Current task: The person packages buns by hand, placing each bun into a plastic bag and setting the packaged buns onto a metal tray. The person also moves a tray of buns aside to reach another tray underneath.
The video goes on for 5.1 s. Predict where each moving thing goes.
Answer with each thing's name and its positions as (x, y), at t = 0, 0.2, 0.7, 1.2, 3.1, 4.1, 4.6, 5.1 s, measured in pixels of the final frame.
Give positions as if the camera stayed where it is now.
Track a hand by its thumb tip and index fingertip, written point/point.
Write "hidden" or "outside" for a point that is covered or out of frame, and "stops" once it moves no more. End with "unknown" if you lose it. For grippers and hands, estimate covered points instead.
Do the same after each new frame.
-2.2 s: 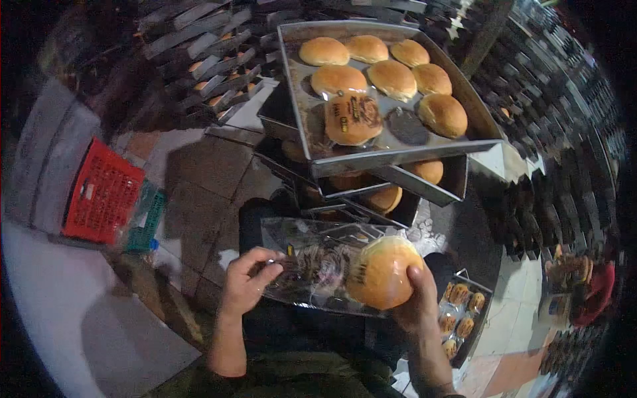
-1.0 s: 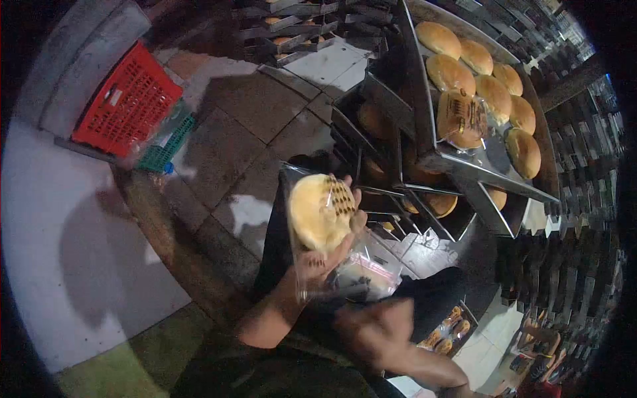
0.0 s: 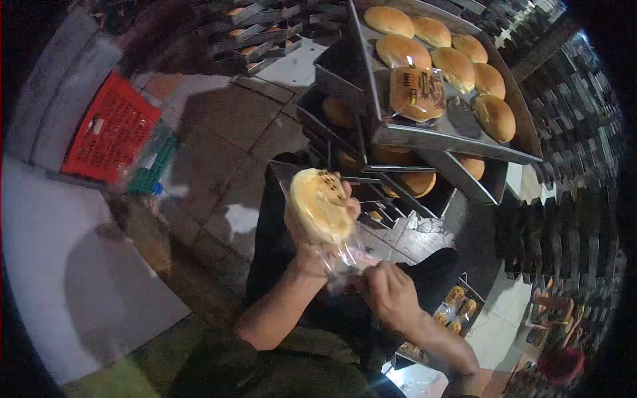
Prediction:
round golden bun: (320, 205) (305, 194) (305, 195) (312, 272) (462, 106) stops
round golden bun: (495, 117) (495, 117) (495, 117) (495, 117) (495, 117) (495, 117) (495, 117) (512, 114)
clear printed plastic bag: (323, 219) (304, 199) (303, 199) (311, 262) (462, 107) stops
clear printed plastic bag: hidden hidden hidden hidden (349, 255) (393, 257) (386, 216) (380, 237)
left hand: (293, 184)/(320, 170) (282, 168)/(305, 150) (278, 181)/(303, 168) (278, 256)/(282, 252) (312, 232)/(315, 225) (362, 266)/(370, 257) (340, 224)/(345, 230) (328, 229)/(337, 231)
right hand: (360, 285)/(363, 273) (360, 296)/(360, 277) (356, 383)/(340, 375) (337, 249)/(330, 243) (372, 261)/(373, 254) (430, 237)/(427, 233) (529, 106)/(531, 110) (524, 92)/(519, 93)

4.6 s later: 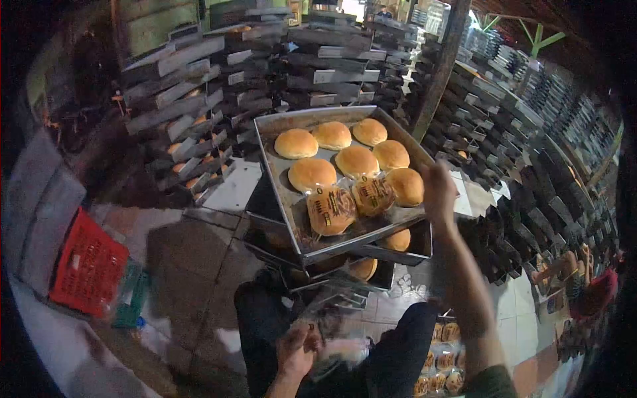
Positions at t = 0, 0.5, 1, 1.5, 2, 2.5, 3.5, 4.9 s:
round golden bun: (406, 186) (414, 179) (375, 347) (342, 358) (366, 322) (290, 324) (272, 312) (287, 364)
clear printed plastic bag: (333, 310) (337, 330) (334, 355) (318, 370) (371, 315) (299, 328) (275, 314) (288, 362)
left hand: (300, 328)/(307, 331) (291, 335)/(299, 334) (302, 343)/(301, 344) (279, 352)/(275, 351) (366, 373)/(326, 310) (247, 315)/(278, 297) (239, 308)/(263, 294) (263, 372)/(266, 380)
right hand: (423, 166)/(427, 167) (416, 156)/(415, 156) (388, 338)/(384, 324) (350, 363)/(346, 330) (346, 390)/(349, 344) (288, 382)/(277, 344) outside (312, 359)/(317, 361)

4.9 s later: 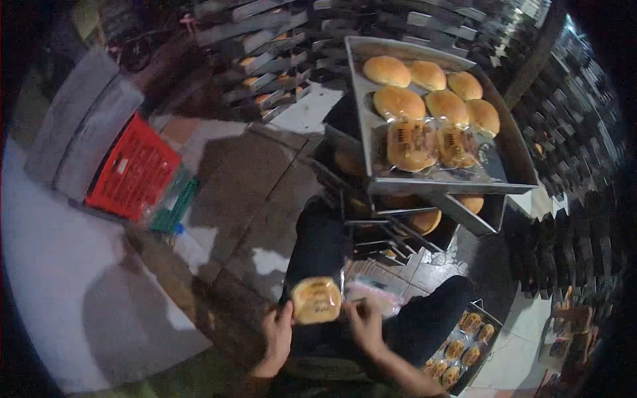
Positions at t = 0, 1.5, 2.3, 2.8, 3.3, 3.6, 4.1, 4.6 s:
round golden bun: (317, 300) (503, 154) stops
round golden bun: (398, 103) (398, 103) (398, 103) (398, 94) (411, 310) (395, 315) (376, 289) (356, 262)
clear printed plastic bag: (317, 298) (503, 154) stops
clear printed plastic bag: hidden (365, 284) (343, 234) (338, 225) (373, 294) (354, 291) (347, 270) (340, 247)
left hand: (291, 303)/(290, 312) (364, 275)/(367, 269) (333, 250)/(339, 254) (326, 263)/(337, 265) (354, 297)/(350, 296) (337, 288)/(336, 285) unknown
right hand: (347, 302)/(350, 306) (373, 296)/(372, 285) (436, 70)/(438, 76) (399, 79)/(413, 65) (434, 312)/(428, 290) (412, 331)/(419, 300) unknown

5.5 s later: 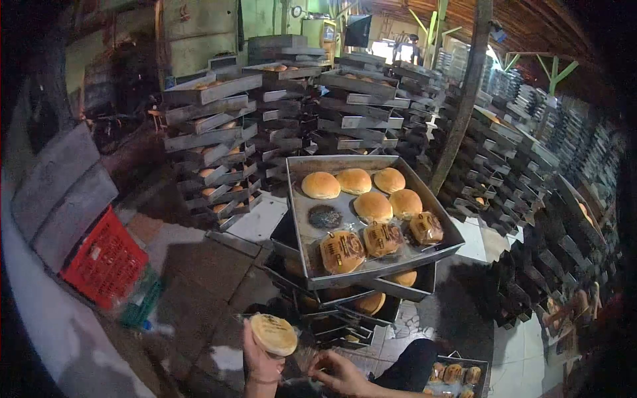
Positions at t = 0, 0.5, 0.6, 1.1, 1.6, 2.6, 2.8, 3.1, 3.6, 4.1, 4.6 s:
round golden bun: (273, 334) (247, 322) (244, 321) (294, 388) (306, 379) (352, 199) (334, 209) stops
clear printed plastic bag: (273, 337) (248, 323) (244, 321) (292, 378) (309, 375) (352, 197) (334, 209) stops
clear printed plastic bag: hidden hidden hidden hidden hidden hidden hidden (336, 373) (336, 372) (344, 360) (279, 302)

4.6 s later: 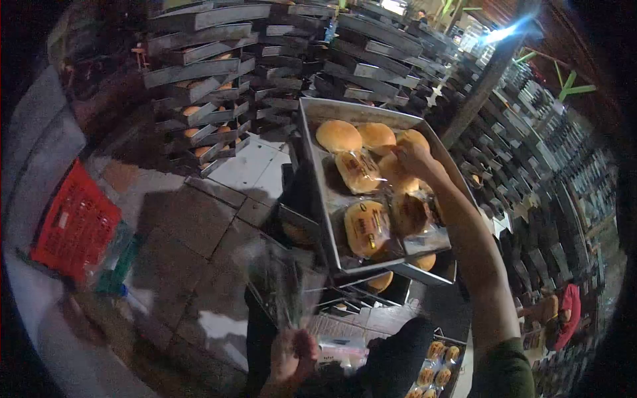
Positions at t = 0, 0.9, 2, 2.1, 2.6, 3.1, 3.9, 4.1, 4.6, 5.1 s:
round golden bun: (398, 172) (402, 337) (269, 320) (278, 321) (272, 306) (285, 387) (279, 332) (294, 371) (406, 162) (396, 169)
clear printed plastic bag: (287, 287) (352, 328) (283, 328) (288, 329) (274, 308) (286, 375) (279, 330) (295, 370) (405, 162) (396, 169)
left hand: (295, 332)/(305, 340) (323, 333)/(315, 320) (217, 319)/(249, 298) (225, 322)/(261, 298) (249, 316)/(279, 296) (257, 368)/(256, 363) (250, 349)/(245, 354) (266, 379)/(266, 385) (292, 378)/(294, 374) (325, 330)/(326, 327)
right hand: (397, 150)/(396, 147) (433, 331)/(422, 321) (312, 383)/(312, 367) (322, 376)/(322, 364) (366, 396)/(360, 375) (297, 363)/(298, 363) (318, 331)/(316, 341) outside/(319, 388) (471, 195)/(476, 188) (338, 366)/(340, 352)

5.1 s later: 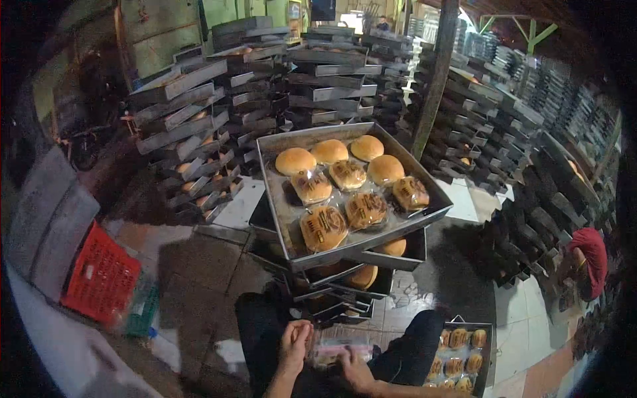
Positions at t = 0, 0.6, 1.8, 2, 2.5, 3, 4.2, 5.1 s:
round golden bun: (385, 170) (385, 170) (385, 170) (385, 170) (385, 170) (379, 166) (271, 317) (283, 312)
clear printed plastic bag: (340, 349) (325, 342) (326, 325) (325, 313) (307, 302) (302, 308) (265, 323) (283, 318)
left hand: (307, 323)/(309, 321) (311, 336)/(311, 332) (310, 323)/(315, 314) (295, 321)/(299, 316) (290, 319)/(285, 316) (278, 323)/(281, 322) (237, 304)/(268, 295) (248, 302)/(263, 283)
right hand: (341, 364)/(341, 350) (329, 353)/(336, 345) (371, 301)/(351, 266) (370, 312)/(370, 309) (410, 156)/(404, 170) (371, 160)/(367, 139) (277, 372)/(268, 341) (332, 358)/(330, 348)

